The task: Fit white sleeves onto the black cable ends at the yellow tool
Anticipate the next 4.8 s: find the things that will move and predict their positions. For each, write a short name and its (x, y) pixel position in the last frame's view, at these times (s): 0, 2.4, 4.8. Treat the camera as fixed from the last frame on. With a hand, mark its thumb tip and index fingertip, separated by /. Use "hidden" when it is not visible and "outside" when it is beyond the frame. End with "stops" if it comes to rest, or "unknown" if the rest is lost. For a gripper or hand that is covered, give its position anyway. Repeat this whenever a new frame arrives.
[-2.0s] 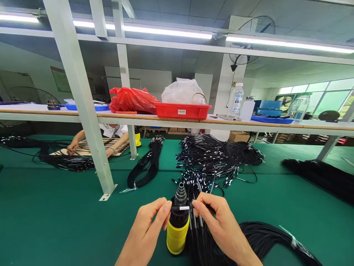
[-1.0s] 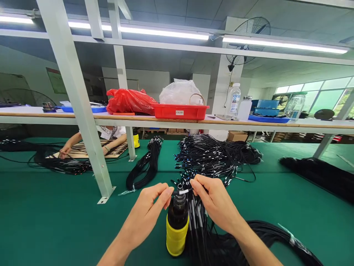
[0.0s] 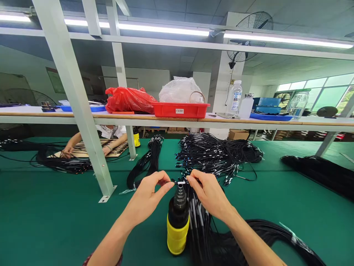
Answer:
black cable with white sleeve: (181, 183) (185, 258) hidden
left hand: (174, 180)/(170, 189) (166, 246)/outside unknown
right hand: (188, 175)/(197, 188) (197, 259)/outside (187, 190)/(195, 199)

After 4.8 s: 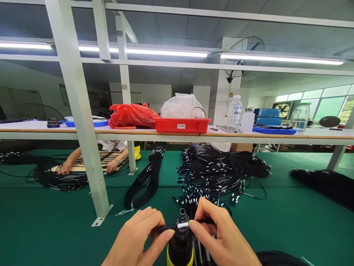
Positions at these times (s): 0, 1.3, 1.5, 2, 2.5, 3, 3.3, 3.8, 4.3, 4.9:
black cable with white sleeve: (183, 225) (183, 208) (183, 209) (183, 207) (182, 207) (183, 207) (182, 208) (181, 208) (183, 211) (183, 223)
right hand: (192, 220)/(200, 231) (193, 207)/(192, 217) (192, 206)/(193, 218) (194, 207)/(191, 213) (193, 207)/(189, 215) (193, 207)/(193, 218) (192, 209)/(192, 221) (192, 207)/(195, 228) (192, 203)/(200, 228) (192, 211)/(200, 231)

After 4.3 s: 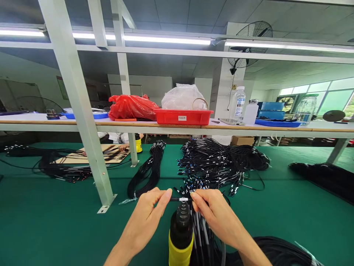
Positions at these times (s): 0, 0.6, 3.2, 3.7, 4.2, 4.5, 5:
black cable with white sleeve: (184, 199) (184, 210) hidden hidden hidden hidden hidden
black cable with white sleeve: hidden hidden hidden (161, 223) (185, 204) (185, 200) (184, 197)
left hand: (172, 190)/(161, 214) (169, 199)/(160, 224) unknown
right hand: (192, 191)/(200, 215) (193, 199)/(200, 217) (231, 201)/(227, 195) (197, 242)/(187, 221) (197, 200)/(200, 209) (194, 197)/(199, 205) (192, 196)/(197, 202)

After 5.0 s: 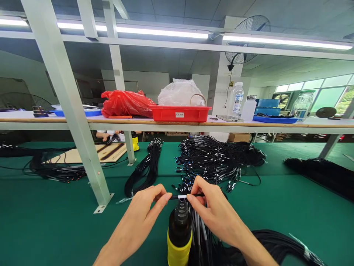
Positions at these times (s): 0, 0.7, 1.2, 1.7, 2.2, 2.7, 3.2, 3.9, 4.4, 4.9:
left hand: (171, 192)/(162, 209) (172, 193)/(168, 203) (173, 192)/(167, 206) (173, 190)/(165, 208) (171, 191)/(167, 205) (170, 193)/(170, 195) (170, 191)/(169, 199) (171, 191)/(164, 212) (173, 190)/(159, 216) (171, 194)/(165, 211)
right hand: (190, 195)/(196, 201) (193, 195)/(192, 203) (193, 196)/(192, 203) (192, 194)/(192, 205) (192, 194)/(191, 204) (193, 195)/(191, 206) (191, 197)/(190, 204) (193, 193)/(198, 213) (191, 188)/(199, 208) (190, 193)/(196, 205)

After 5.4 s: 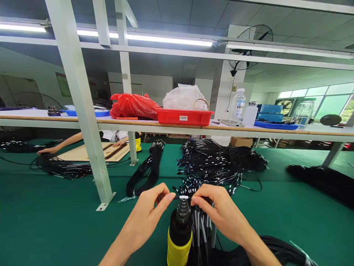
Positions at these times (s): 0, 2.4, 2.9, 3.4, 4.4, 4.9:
black cable with white sleeve: hidden hidden hidden (173, 246) (185, 201) (185, 196)
right hand: (194, 196)/(192, 208) (215, 232)/(210, 220) (223, 228)/(217, 219) outside/(174, 222) (193, 196)/(202, 206) (191, 193)/(199, 201)

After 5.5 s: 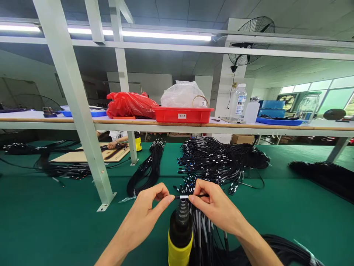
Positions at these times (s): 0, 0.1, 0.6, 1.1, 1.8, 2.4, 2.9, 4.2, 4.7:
left hand: (174, 193)/(167, 207) (174, 194)/(167, 206) (173, 190)/(167, 205) (174, 192)/(170, 203) (174, 192)/(173, 200) (172, 191)/(165, 206) (172, 190)/(164, 210) outside outside
right hand: (191, 196)/(199, 201) (191, 196)/(198, 201) (192, 194)/(194, 205) (193, 195)/(194, 201) (193, 196)/(193, 203) (192, 196)/(195, 210) (192, 197)/(191, 212) (223, 205)/(225, 200) (225, 222)/(223, 213)

